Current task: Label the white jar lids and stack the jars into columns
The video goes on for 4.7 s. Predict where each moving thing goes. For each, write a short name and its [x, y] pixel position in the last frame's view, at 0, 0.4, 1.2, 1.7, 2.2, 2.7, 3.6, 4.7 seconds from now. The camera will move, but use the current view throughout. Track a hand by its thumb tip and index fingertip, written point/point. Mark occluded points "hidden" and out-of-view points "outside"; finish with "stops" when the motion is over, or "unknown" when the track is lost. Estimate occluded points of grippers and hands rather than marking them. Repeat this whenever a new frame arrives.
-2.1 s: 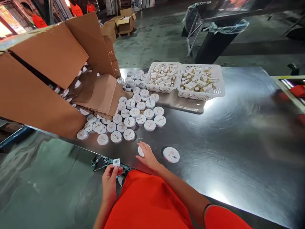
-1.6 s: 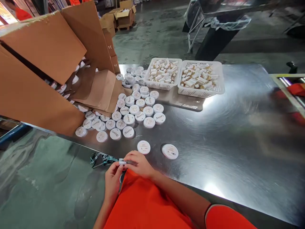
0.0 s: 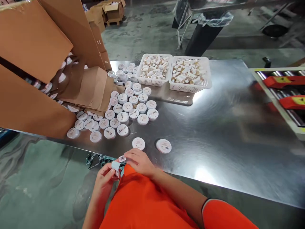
white round jar: [138, 144] [138, 144] [138, 144] [138, 144] [138, 144] [138, 144] [164, 145] [166, 145]
left hand: [115, 169]/[115, 173] [117, 168]/[117, 171] [114, 166]/[114, 167] [115, 165]/[114, 166] [115, 164]/[115, 167] [115, 166]/[115, 167] [119, 163]/[118, 164] [118, 161]/[118, 162]
right hand: [127, 159]/[124, 157] [124, 155]/[126, 158] [143, 144]/[143, 147] [143, 144]/[143, 147] [141, 145]/[143, 148] [143, 144]/[144, 139] [164, 153]/[166, 140] [121, 157]/[119, 155]

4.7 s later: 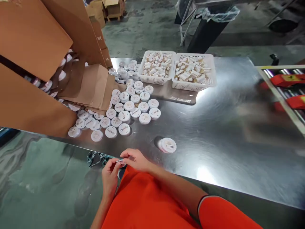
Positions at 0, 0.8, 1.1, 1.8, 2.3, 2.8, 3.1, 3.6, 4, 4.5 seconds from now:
white round jar: [124, 129] [132, 138] [137, 142] stops
strip of label backing paper: [119, 162] [109, 166] [114, 162] [122, 163] [122, 166] [119, 170] stops
left hand: [120, 161]/[120, 162] [108, 164]/[109, 166] [113, 160]/[114, 162] [122, 163]/[124, 167] [122, 166]/[124, 169] [120, 170]/[122, 173] [120, 169]/[122, 172] [119, 169]/[121, 172] [121, 168]/[122, 172] [119, 169]/[119, 173]
right hand: [123, 157]/[121, 155] [135, 136]/[134, 134] [140, 145]/[143, 139] [124, 160]/[125, 160] [138, 141]/[138, 143] [142, 142]/[143, 145] [142, 142]/[143, 146] [142, 142]/[143, 145] [143, 141]/[144, 140] [143, 127]/[147, 122]

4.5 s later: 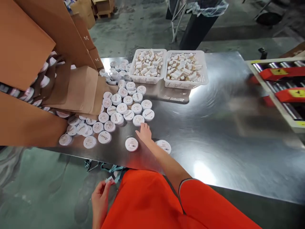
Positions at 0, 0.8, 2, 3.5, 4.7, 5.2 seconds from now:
white round jar: [138, 120] [140, 131] [131, 144] stops
strip of label backing paper: [110, 181] [111, 177] [110, 172] [113, 178] stops
left hand: [110, 180]/[112, 184] [112, 177]/[114, 180] [111, 174]/[113, 176] [113, 178]/[114, 180] stops
right hand: [136, 131]/[140, 125] [139, 138]/[140, 126] [113, 173]/[112, 165] [138, 145]/[138, 148] [136, 145]/[136, 147] [138, 144]/[137, 143]

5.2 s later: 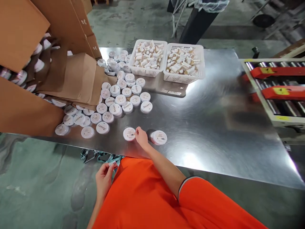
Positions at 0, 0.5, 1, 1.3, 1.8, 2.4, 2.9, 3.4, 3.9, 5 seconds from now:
white round jar: [146, 107] [147, 105] [146, 113] [142, 123] [131, 133] stops
strip of label backing paper: [112, 164] [111, 168] [112, 165] [115, 161] [112, 163] [112, 162] [113, 156] [114, 157] [116, 159] [113, 162]
left hand: [114, 163]/[115, 166] [112, 167]/[113, 170] [113, 164]/[113, 167] [116, 160]/[116, 164] [113, 163]/[113, 166] [113, 162]/[114, 164] [114, 156]/[116, 158] [114, 157]/[116, 160] [116, 158]/[117, 163] [112, 160]/[113, 163]
right hand: [136, 134]/[136, 133] [144, 110]/[148, 102] [149, 109]/[144, 110] [144, 122]/[143, 120] [130, 129]/[128, 126] [129, 143]/[124, 130] [114, 157]/[113, 153] [115, 157]/[118, 155] [126, 142]/[126, 145] [135, 134]/[135, 138]

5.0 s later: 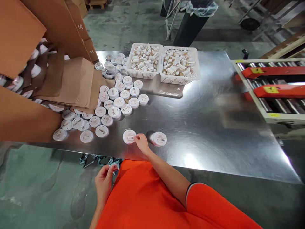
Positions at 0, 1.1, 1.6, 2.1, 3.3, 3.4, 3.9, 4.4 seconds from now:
white round jar: [129, 136] [129, 136] [129, 136] [130, 136] [130, 136] [130, 136] [129, 136] [142, 132]
right hand: [135, 137]/[135, 141] [134, 137]/[134, 140] [133, 137]/[135, 137] [135, 136]/[134, 129] [129, 144]/[128, 135] [129, 145]/[128, 135] [128, 144]/[129, 135] [140, 140]/[145, 131]

